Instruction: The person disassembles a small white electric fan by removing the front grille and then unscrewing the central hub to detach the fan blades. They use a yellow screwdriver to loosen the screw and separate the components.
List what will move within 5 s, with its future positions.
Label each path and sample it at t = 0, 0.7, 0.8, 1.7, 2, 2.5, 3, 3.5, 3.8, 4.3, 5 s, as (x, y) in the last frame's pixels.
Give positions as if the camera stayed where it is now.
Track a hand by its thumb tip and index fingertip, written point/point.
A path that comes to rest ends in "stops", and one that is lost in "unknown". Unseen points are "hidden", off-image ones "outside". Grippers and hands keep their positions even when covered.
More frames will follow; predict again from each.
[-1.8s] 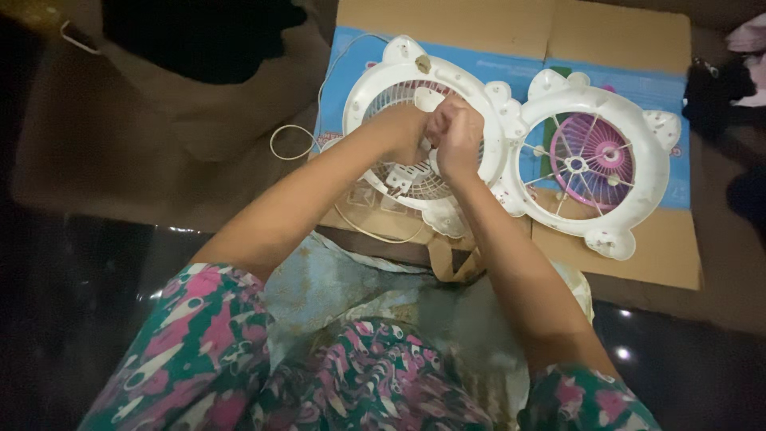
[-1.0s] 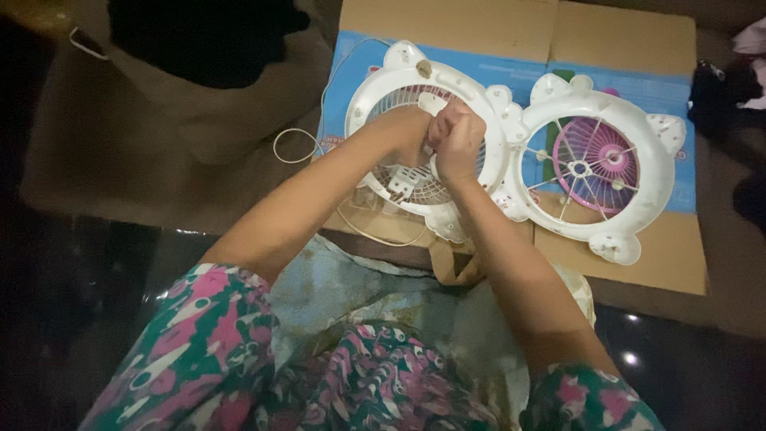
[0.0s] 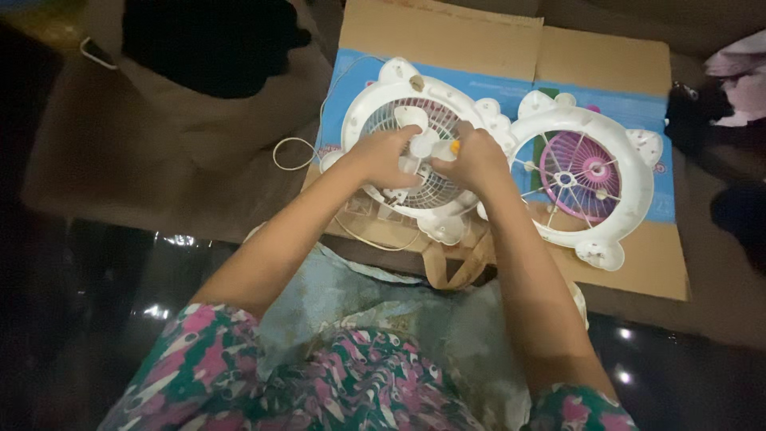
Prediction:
white fan body with blades: (419, 147) (419, 149) (420, 149) (417, 150) (415, 135) (427, 110) (410, 123) (435, 126) (432, 123) (420, 121) (432, 120)
yellow-handled screwdriver: (454, 147) (451, 149) (453, 149) (461, 143) (541, 127) hidden hidden hidden hidden (473, 131) (470, 130)
left hand: (413, 182)/(418, 129) (414, 149)/(402, 124) (415, 151)/(403, 125) (417, 159)/(418, 141) (416, 149)/(405, 127) (430, 134)/(429, 102) (422, 158)/(424, 123) (418, 159)/(417, 122) (412, 149)/(417, 124) (403, 141)/(415, 138) (410, 152)/(418, 130)
right hand: (432, 166)/(458, 135) (442, 156)/(446, 142) (442, 156)/(447, 142) (450, 143)/(457, 137) (518, 107)/(533, 117) (509, 105)/(483, 125) (486, 111)/(471, 136) (491, 106)/(480, 121) (472, 104)/(475, 91) (427, 149)/(458, 84) (423, 147)/(461, 85)

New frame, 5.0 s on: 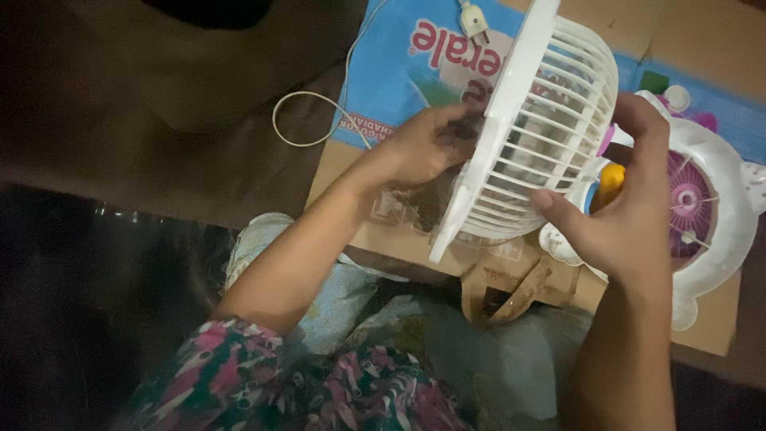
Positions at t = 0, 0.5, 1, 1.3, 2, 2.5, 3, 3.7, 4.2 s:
white fan body with blades: (533, 126) (531, 122) (531, 123) (521, 123) (552, 121) (512, 147) (522, 153) (524, 145) (523, 140)
yellow-handled screwdriver: (610, 183) (613, 183) (611, 177) (601, 181) outside outside (561, 201) (521, 190) (527, 181)
left hand: (480, 151)/(494, 118) (487, 198)/(499, 98) (493, 163)/(493, 112) (492, 176)/(490, 133) (510, 145)/(515, 89) (509, 160)/(514, 133) (481, 197)/(528, 132) (498, 178)/(526, 126) (490, 173)/(523, 122)
right hand: (532, 193)/(610, 98) (532, 199)/(618, 101) (530, 192)/(615, 98) (523, 196)/(608, 100) (578, 189)/(628, 109) outside (598, 197)/(583, 197) (519, 203)/(533, 207) (526, 190)/(541, 197)

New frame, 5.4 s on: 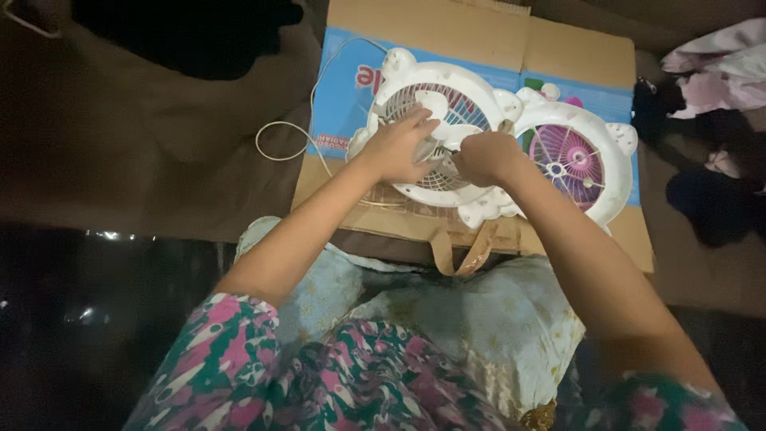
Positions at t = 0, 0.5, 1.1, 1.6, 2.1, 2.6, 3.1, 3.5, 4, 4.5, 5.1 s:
yellow-handled screwdriver: (454, 152) (451, 155) (448, 158) (448, 145) (448, 148) (448, 151) (448, 154) (451, 168) (473, 168) (456, 167) (456, 164)
left hand: (433, 162)/(437, 121) (433, 164)/(438, 119) (428, 162)/(440, 119) (434, 162)/(437, 117) (428, 163)/(434, 116) (430, 160)/(431, 115) (425, 162)/(434, 120) (419, 156)/(435, 118) (434, 154)/(424, 123) (432, 179)/(425, 124) (421, 173)/(431, 123)
right hand: (457, 160)/(477, 164) (464, 151)/(481, 152) (448, 165)/(463, 164) (455, 155)/(467, 154) (449, 149)/(467, 145) (450, 146)/(475, 140) (451, 162)/(465, 173) (451, 174)/(465, 179) (474, 173)/(484, 178) (458, 172)/(470, 177) (457, 172)/(469, 174)

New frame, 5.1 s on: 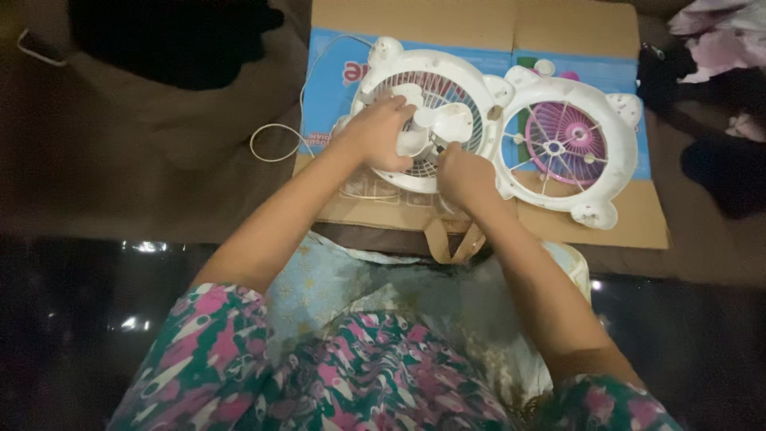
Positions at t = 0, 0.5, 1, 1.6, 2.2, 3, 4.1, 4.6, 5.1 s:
yellow-handled screwdriver: (439, 150) (438, 151) (435, 138) hidden hidden (516, 121) (467, 59) (542, 71) (537, 126)
left hand: (403, 162)/(410, 110) (416, 169)/(423, 107) (416, 162)/(419, 116) (418, 162)/(417, 118) (419, 163)/(419, 112) (349, 114)/(350, 115) (402, 112)/(386, 100) (397, 117)/(392, 136) (390, 119)/(396, 138)
right hand: (440, 157)/(455, 159) (439, 155)/(451, 160) (435, 152)/(449, 148) (442, 140)/(453, 137) (472, 132)/(480, 144) (499, 125)/(507, 124) (444, 64)/(466, 62) (515, 33)/(512, 29) (510, 115)/(519, 131)

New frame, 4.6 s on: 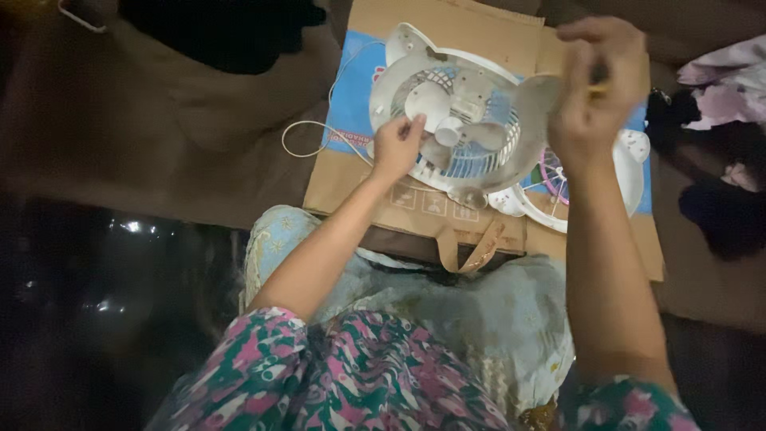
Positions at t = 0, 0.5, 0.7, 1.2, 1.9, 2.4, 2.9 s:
white fan body with blades: (457, 122) (451, 110) (459, 108) (465, 111) (469, 97) (465, 111) (462, 108)
yellow-handled screwdriver: (596, 84) (568, 139) (573, 136) (581, 116) (579, 121) (584, 123) (573, 111)
left hand: (424, 117)/(416, 136) (417, 119)/(419, 138) (390, 101)/(372, 98) (382, 93)/(381, 80) (380, 113)/(379, 93) (383, 128)/(385, 95) (502, 51)/(491, 31)
right hand: (575, 44)/(570, 40) (542, 125)/(550, 142) (549, 119)/(554, 139) (557, 103)/(565, 119) (552, 107)/(556, 121) (557, 98)/(559, 119) (547, 95)/(552, 105)

